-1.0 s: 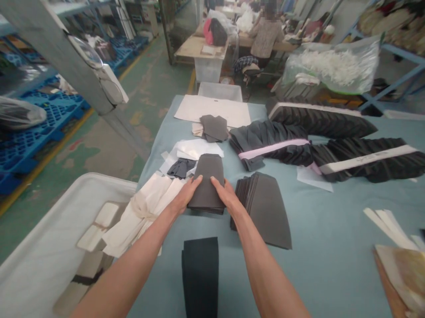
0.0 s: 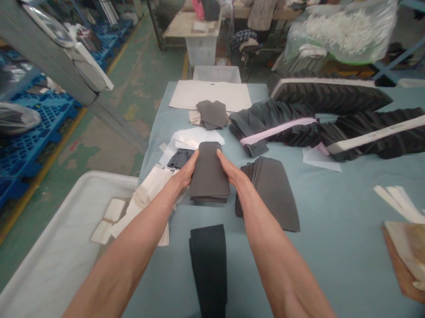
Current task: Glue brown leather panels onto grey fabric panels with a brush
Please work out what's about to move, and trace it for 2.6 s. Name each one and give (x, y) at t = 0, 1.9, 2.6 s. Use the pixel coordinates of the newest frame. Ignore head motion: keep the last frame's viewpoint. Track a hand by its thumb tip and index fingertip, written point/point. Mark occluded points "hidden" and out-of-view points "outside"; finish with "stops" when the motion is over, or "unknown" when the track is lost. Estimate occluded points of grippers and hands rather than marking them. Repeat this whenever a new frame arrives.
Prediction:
left hand: (198, 148)/(213, 160) (252, 201)/(236, 196) (236, 189)/(238, 191)

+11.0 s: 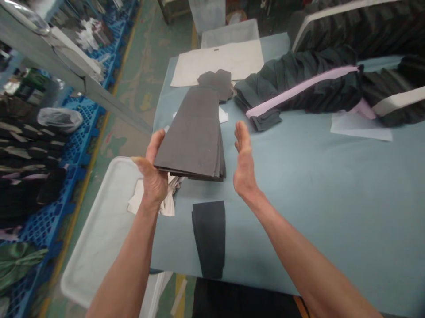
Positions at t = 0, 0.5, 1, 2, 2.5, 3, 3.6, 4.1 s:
wide fanned stack of grey panels: (194, 137) (193, 138) (191, 138) (187, 133) (177, 140) (173, 142) stops
left hand: (128, 161)/(160, 134) (153, 168)/(163, 142) (151, 170)/(159, 144) (174, 174)/(191, 173) (180, 163)/(192, 162) (203, 197)/(208, 196) (274, 181)/(266, 167) (271, 178)/(263, 165)
right hand: (241, 155)/(242, 123) (201, 182)/(213, 133) (200, 182)/(214, 131) (238, 161)/(221, 159) unknown

